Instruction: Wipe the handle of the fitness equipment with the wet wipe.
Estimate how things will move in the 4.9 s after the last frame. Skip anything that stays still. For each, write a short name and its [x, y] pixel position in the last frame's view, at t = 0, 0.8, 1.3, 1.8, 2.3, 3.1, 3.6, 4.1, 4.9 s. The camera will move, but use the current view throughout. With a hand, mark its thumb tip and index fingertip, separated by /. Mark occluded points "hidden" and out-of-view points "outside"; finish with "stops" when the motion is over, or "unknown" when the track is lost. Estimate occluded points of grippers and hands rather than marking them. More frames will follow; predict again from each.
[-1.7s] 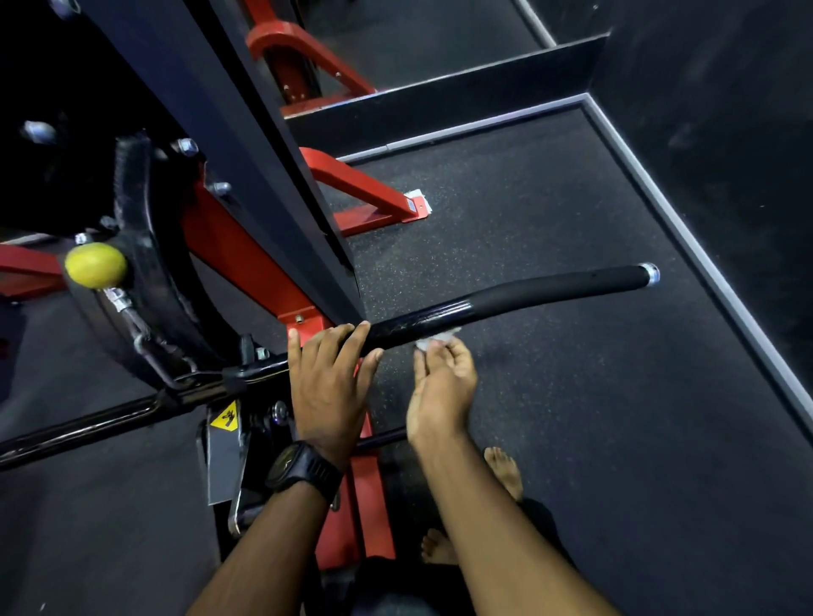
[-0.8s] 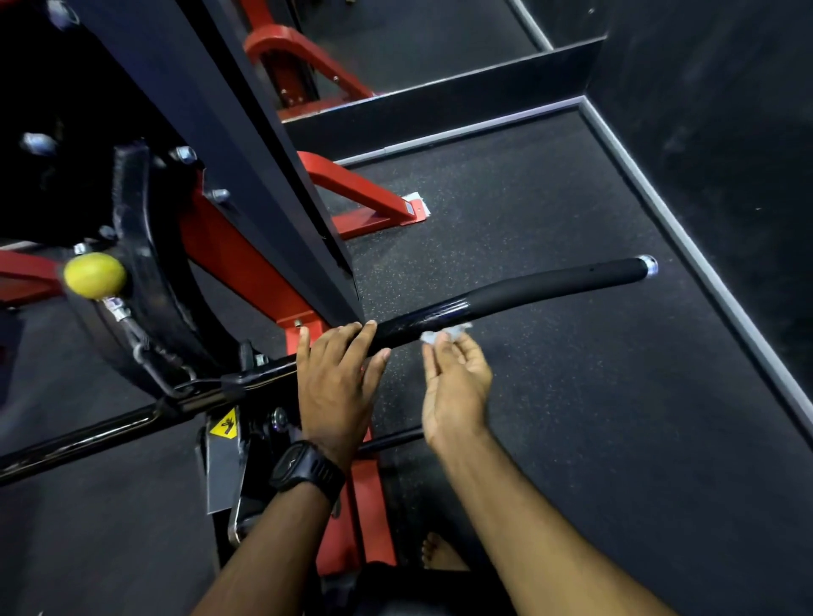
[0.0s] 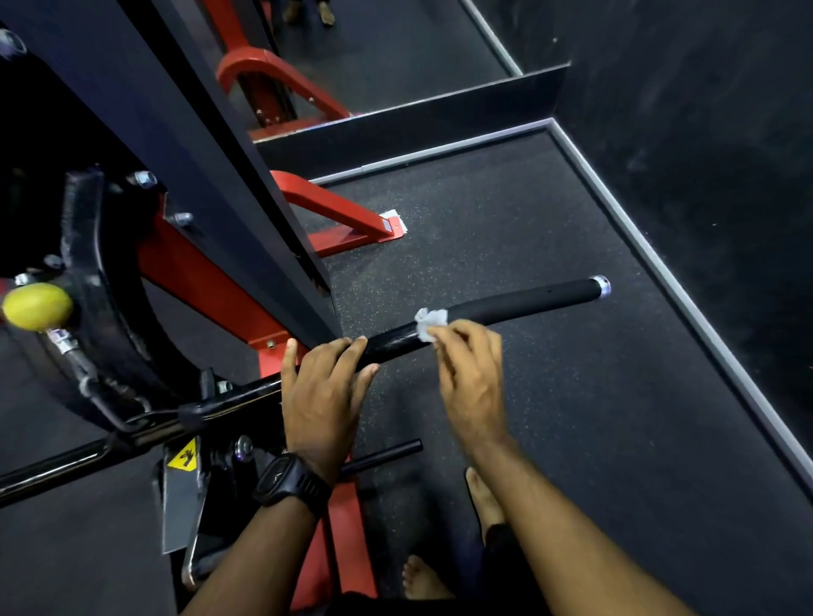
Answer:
white wet wipe: [431, 323] [422, 310] [428, 312] [459, 302] [471, 327] [464, 334] [502, 305] [462, 303] [478, 301]
left hand: [369, 364]/[355, 339] [386, 358]/[372, 333] [398, 362]/[384, 337] [406, 359]/[392, 334] [407, 355]/[395, 331] [409, 349]/[399, 325] [417, 347]/[404, 322] [427, 348]/[417, 323] [450, 346]/[436, 323]
right hand: [448, 344]/[439, 325] [442, 327]/[432, 308] [460, 330]/[443, 313] [480, 317]/[462, 299] [469, 340]/[468, 325] [467, 339]/[476, 326] [488, 318]/[489, 305] [500, 317]/[482, 295] [523, 312]/[496, 310]

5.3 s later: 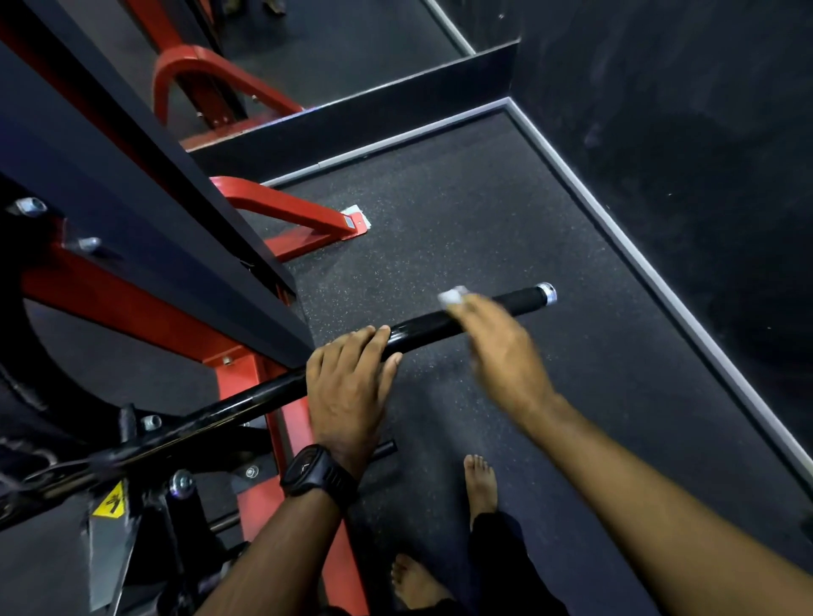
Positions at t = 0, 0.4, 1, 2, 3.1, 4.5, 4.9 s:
white wet wipe: [452, 297] [473, 312] [483, 320] [476, 313] [479, 290] [505, 286] [494, 285]
left hand: [390, 352]/[377, 328] [397, 346]/[387, 316] [414, 331]/[406, 310] [429, 320]/[418, 294] [450, 327]/[441, 308] [452, 322]/[446, 310] [468, 314]/[460, 295]
right hand: [474, 332]/[444, 299] [465, 339]/[457, 318] [459, 327]/[464, 315] [478, 311]/[482, 300] [510, 314]/[491, 295] [505, 300]/[503, 285] [508, 307]/[493, 287]

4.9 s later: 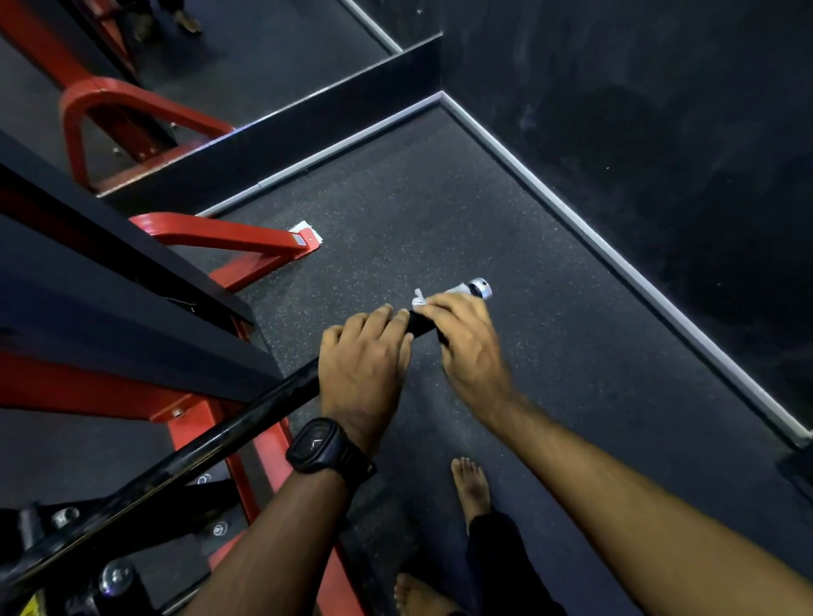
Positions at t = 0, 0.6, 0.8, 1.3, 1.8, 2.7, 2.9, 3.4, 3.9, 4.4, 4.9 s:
white wet wipe: [428, 297] [446, 295] [458, 300] [457, 324] [435, 301] [469, 280] [483, 313] [408, 314] [337, 365] outside hidden
left hand: [403, 335]/[394, 314] [401, 345]/[391, 333] [403, 348]/[390, 332] [387, 348]/[382, 325] [385, 347]/[383, 323] [384, 354]/[390, 329] [387, 361]/[394, 334] [369, 330]/[371, 299] [208, 435]/[205, 399] outside unknown
right hand: [446, 318]/[428, 300] [470, 314]/[443, 296] [470, 333]/[451, 310] [450, 327]/[457, 316] [444, 322]/[440, 306] [482, 315]/[462, 290] [476, 321]/[475, 308] [404, 314]/[390, 314] [340, 376]/[325, 357] outside unknown

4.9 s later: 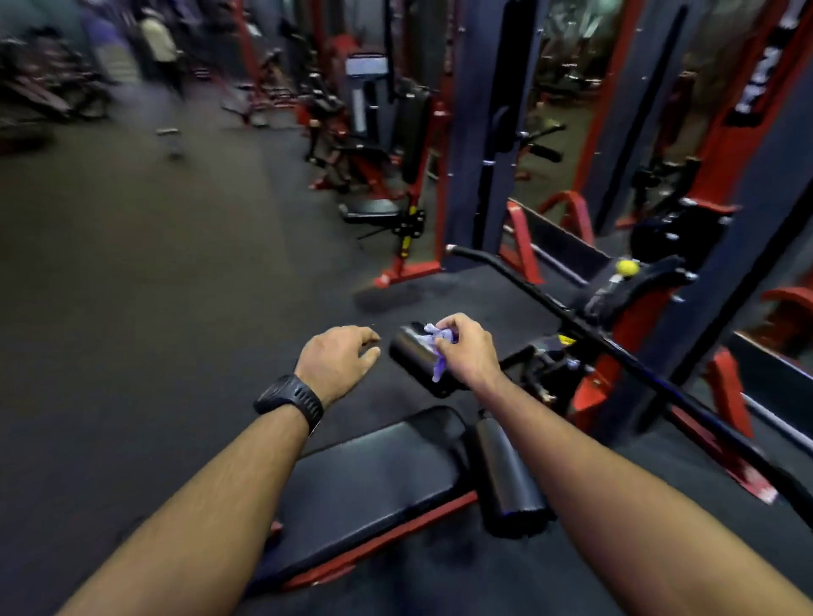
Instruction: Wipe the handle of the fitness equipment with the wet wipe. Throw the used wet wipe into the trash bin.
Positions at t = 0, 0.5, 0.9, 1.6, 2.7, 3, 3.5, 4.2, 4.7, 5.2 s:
white wet wipe: [440, 347] outside outside outside [3, 140] [23, 120] [65, 107] [94, 96] [117, 88] [128, 86]
left hand: [363, 349]/[365, 340] outside outside outside outside outside [37, 103]/[40, 105] [72, 94]/[74, 95] [96, 85]/[97, 87] [111, 82]/[112, 84]
right hand: [432, 345]/[425, 337] outside outside outside [4, 134]/[3, 135] [26, 114]/[20, 113] [65, 101]/[63, 103] [95, 92]/[94, 92] [117, 85]/[116, 86] [128, 83]/[128, 84]

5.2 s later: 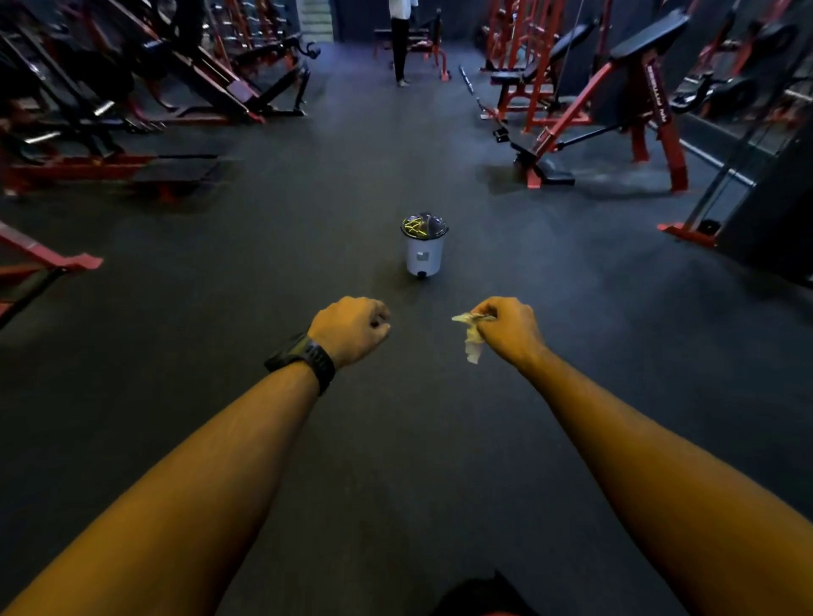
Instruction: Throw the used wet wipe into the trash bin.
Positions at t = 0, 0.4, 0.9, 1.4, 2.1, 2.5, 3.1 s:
white wet wipe: [471, 333] [450, 217] [427, 149] [426, 131] [427, 135] [428, 140] [427, 151]
left hand: [388, 316]/[387, 311] [398, 201]/[397, 201] [395, 141]/[395, 144] [402, 120]/[402, 123] [408, 125]/[408, 128] [409, 129]/[409, 132] [408, 138]/[408, 142]
right hand: [479, 314]/[472, 314] [453, 202]/[450, 205] [427, 145]/[426, 142] [426, 129]/[426, 127] [426, 135]/[426, 133] [428, 140]/[426, 137] [428, 150]/[427, 150]

